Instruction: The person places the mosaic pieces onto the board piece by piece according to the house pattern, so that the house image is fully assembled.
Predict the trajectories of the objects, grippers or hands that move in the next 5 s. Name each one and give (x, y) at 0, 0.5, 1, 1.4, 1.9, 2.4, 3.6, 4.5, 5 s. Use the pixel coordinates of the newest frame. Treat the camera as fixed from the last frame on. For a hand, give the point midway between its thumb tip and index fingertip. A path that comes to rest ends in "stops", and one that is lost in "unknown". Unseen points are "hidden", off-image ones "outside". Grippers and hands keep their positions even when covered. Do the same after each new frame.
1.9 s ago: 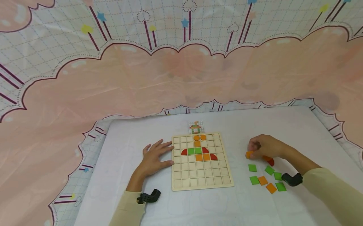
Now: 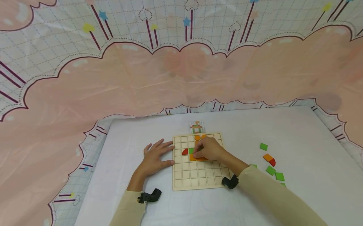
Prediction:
orange square tile: (268, 158) (268, 158) (268, 158) (268, 158) (268, 158) (268, 158) (267, 158) (225, 152) (201, 154)
right hand: (190, 156) (189, 157) (190, 157) (191, 157) (202, 156) (223, 155) (262, 158) (221, 150) (198, 151)

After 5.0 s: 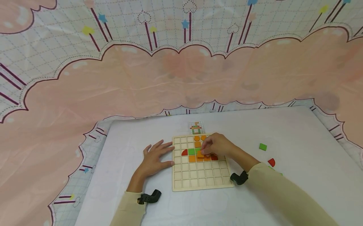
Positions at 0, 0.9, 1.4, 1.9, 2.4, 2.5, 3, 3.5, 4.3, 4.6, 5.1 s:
orange square tile: (201, 154) (185, 159) stops
red quarter-circle tile: (272, 163) (272, 163) (272, 163) (272, 163) (272, 163) (272, 163) (272, 163) (272, 162) (257, 155) (239, 154) (209, 153)
right hand: (197, 152) (181, 158) (181, 158) (182, 158) (200, 156) (207, 154) (246, 152) (266, 162) (252, 158) (235, 156) (205, 152)

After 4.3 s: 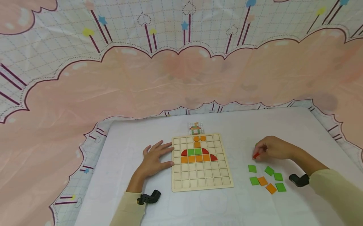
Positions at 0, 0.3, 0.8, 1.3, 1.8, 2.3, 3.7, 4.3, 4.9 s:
red quarter-circle tile: (256, 155) (239, 154) (208, 153) (185, 157) (178, 161) stops
right hand: (251, 158) (234, 156) (205, 153) (182, 156) (175, 159) (175, 159) (197, 157) (236, 145) (260, 147)

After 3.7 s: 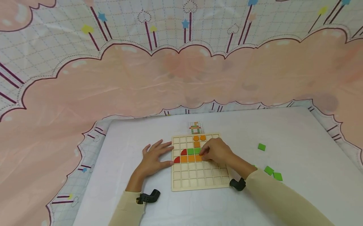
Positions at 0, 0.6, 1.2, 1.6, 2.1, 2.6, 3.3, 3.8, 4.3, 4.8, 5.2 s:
green square tile: (261, 147) (262, 147) (262, 147) (260, 148) (243, 150) (217, 159) (207, 164) stops
right hand: (197, 157) (236, 145) (260, 147) (257, 148) (241, 148) (215, 157) (205, 162) (205, 163) (207, 164) (225, 160) (243, 167)

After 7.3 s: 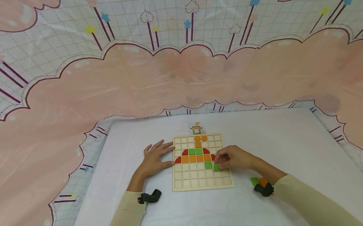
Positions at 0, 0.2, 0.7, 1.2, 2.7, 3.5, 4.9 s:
green square tile: (217, 168) (214, 168) (211, 172) hidden (209, 173) stops
green square tile: (255, 181) (255, 181) (255, 181) (255, 181) (255, 181) (244, 166) (213, 174)

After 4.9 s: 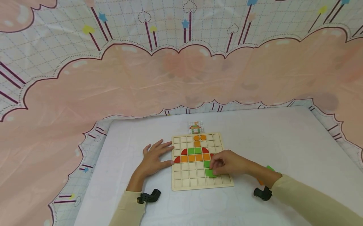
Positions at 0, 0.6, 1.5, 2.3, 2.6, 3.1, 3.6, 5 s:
green square tile: (212, 174) (210, 178) stops
orange square tile: (260, 182) (260, 182) (260, 182) (260, 182) (260, 182) (263, 181) (254, 168) (220, 166)
right hand: (208, 172) (206, 177) (206, 180) (222, 175) (236, 172) (251, 176) (248, 168) (215, 166)

